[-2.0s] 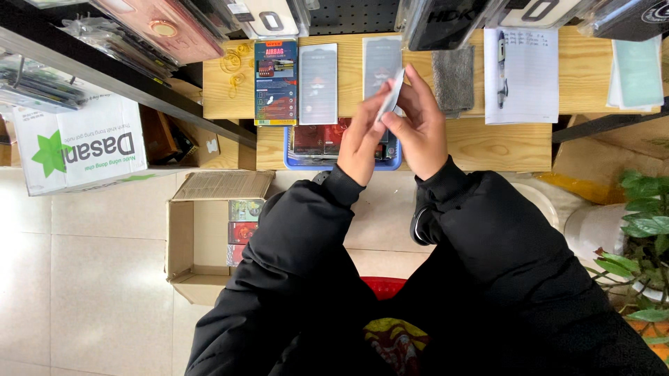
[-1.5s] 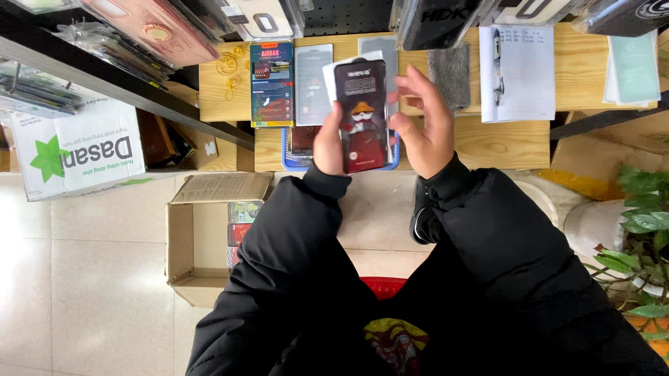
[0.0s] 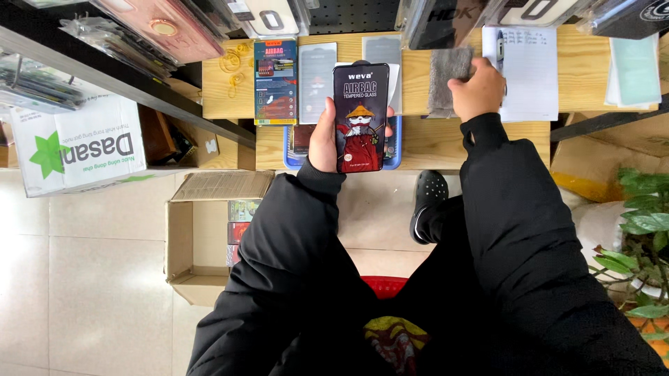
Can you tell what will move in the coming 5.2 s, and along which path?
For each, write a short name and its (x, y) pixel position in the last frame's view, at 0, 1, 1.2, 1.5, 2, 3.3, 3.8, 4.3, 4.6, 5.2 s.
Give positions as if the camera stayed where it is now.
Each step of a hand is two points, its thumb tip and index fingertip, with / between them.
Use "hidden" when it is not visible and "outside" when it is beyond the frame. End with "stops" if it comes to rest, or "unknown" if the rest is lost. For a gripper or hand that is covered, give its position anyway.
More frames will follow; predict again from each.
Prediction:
Weva Airbag tempered glass screen protector: (361, 117) (376, 122) (381, 124) (379, 138) (339, 92) (336, 104) (391, 130) (383, 137) (380, 142) (322, 100)
white translucent sleeve: (391, 84) (364, 92) (371, 91) (350, 85) (310, 74) (304, 82) (385, 112) (376, 108) (371, 105) (284, 74)
gray cleaning cloth: (450, 81) (422, 88) (421, 90) (393, 102) (355, 151) (370, 136) (406, 91) (395, 102) (392, 101) (345, 163)
left hand: (329, 100)/(381, 96) (362, 104)/(389, 103) (368, 107)/(383, 97) (373, 105)/(381, 87) (316, 92)/(354, 83) (308, 105)/(341, 83) (386, 127)/(392, 96) (375, 115)/(387, 92) (370, 115)/(379, 91) (288, 96)/(338, 80)
right hand: (455, 80)/(473, 63) (428, 88)/(435, 86) (415, 83)/(428, 91) (383, 105)/(384, 104) (347, 163)/(343, 155) (371, 133)/(380, 124) (408, 88)/(418, 89) (393, 100)/(403, 102) (392, 94)/(396, 84) (348, 152)/(333, 149)

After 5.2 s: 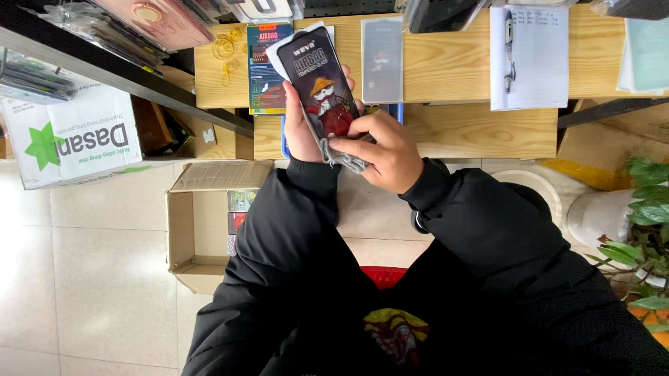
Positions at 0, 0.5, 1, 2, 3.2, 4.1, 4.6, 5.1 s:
Weva Airbag tempered glass screen protector: (321, 89) (319, 84) (306, 81) (384, 122) (316, 85) (388, 114) (381, 133) (342, 83)
white translucent sleeve: (280, 61) (278, 58) (260, 55) (371, 122) (272, 54) (377, 78) (368, 144) (310, 52)
gray cleaning cloth: (345, 156) (342, 154) (348, 150) (390, 71) (409, 88) (432, 69) (397, 81) (355, 124)
left hand: (284, 84)/(337, 67) (285, 82)/(332, 62) (269, 82)/(317, 55) (373, 99)/(390, 78) (280, 76)/(334, 53) (374, 98)/(397, 91) (382, 107)/(392, 80) (312, 83)/(359, 68)
right hand: (348, 144)/(332, 141) (349, 147)/(334, 146) (364, 146)/(336, 143) (408, 85)/(398, 66) (430, 84)/(426, 76) (438, 82)/(433, 72) (400, 104)/(387, 89) (358, 149)/(344, 137)

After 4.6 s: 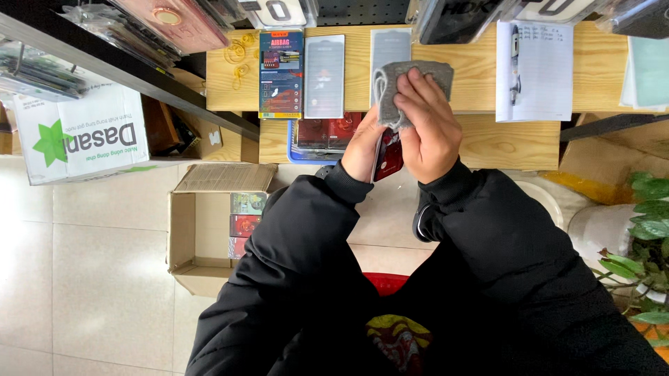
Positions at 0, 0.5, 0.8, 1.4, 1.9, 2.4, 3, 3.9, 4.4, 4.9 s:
Weva Airbag tempered glass screen protector: (388, 141) (352, 91) (323, 87) (344, 101) (351, 107) (363, 109) (364, 108) (385, 120) (403, 138) (411, 146)
white translucent sleeve: (375, 151) (322, 60) (278, 52) (313, 52) (313, 63) (330, 63) (334, 60) (361, 69) (388, 88) (415, 93)
gray cleaning cloth: (410, 91) (375, 129) (367, 147) (450, 99) (463, 82) (475, 62) stops
left hand: (390, 115)/(401, 90) (323, 90)/(369, 77) (289, 79)/(335, 56) (306, 85)/(368, 71) (314, 92)/(374, 80) (325, 90)/(388, 87) (329, 88)/(390, 85) (354, 95)/(407, 92) (376, 108)/(425, 121) (384, 112)/(436, 134)
right hand: (409, 113)/(397, 98) (367, 155)/(353, 144) (368, 163)/(354, 153) (452, 68)/(466, 89) (469, 76)/(493, 38) (434, 88)/(430, 87) (424, 82)/(414, 92) (428, 94)/(420, 65) (442, 110)/(414, 74) (458, 117)/(414, 79)

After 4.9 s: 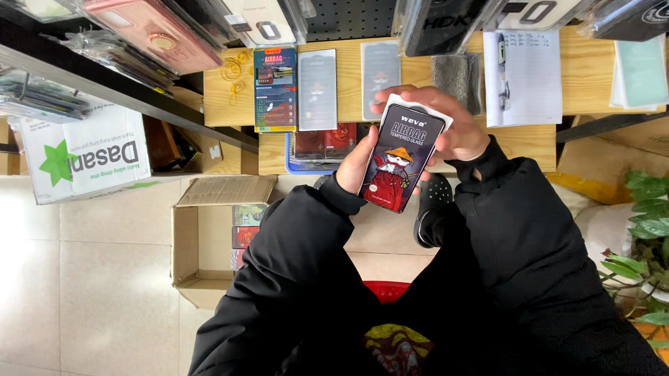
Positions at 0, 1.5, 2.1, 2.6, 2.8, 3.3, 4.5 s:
Weva Airbag tempered glass screen protector: (400, 157) (456, 109) (497, 83) (475, 107) (478, 102) (474, 106) (456, 106)
white translucent sleeve: (402, 104) (378, 124) (383, 138) (395, 154) (396, 160) (401, 172) (414, 185)
left hand: (373, 124)/(425, 143) (368, 115)/(367, 123) (386, 140)/(374, 141) (389, 143)/(388, 150) (389, 147)/(389, 152) (401, 161)/(386, 164) (418, 164)/(422, 163)
right hand: (442, 128)/(399, 92) (510, 93)/(438, 57) (585, 51)/(505, 26) (547, 69)/(453, 51) (555, 65)/(462, 47) (543, 67)/(453, 50) (516, 55)/(447, 40)

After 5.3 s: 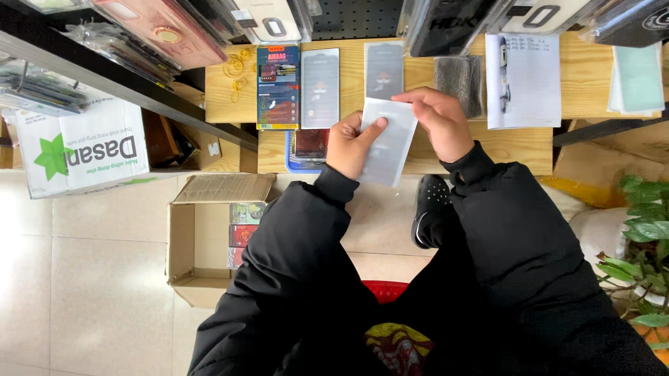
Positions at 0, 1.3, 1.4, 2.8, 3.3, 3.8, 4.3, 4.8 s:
Weva Airbag tempered glass screen protector: (386, 143) hidden hidden hidden hidden hidden (385, 79) (384, 81)
white translucent sleeve: (386, 141) (382, 106) (382, 103) (383, 104) (384, 107) (375, 105) (385, 79) (384, 81)
left hand: (383, 120)/(379, 125) (372, 113)/(338, 92) (370, 111)/(337, 89) (363, 111)/(351, 101) (374, 117)/(350, 107) (348, 102)/(342, 95) (336, 102)/(312, 86) (340, 105)/(329, 93)
right hand: (415, 105)/(400, 99) (387, 108)/(422, 102) (389, 105)/(419, 100) (399, 101)/(407, 96) (382, 111)/(418, 93) (399, 105)/(403, 101) (405, 96)/(400, 84) (381, 120)/(379, 98)

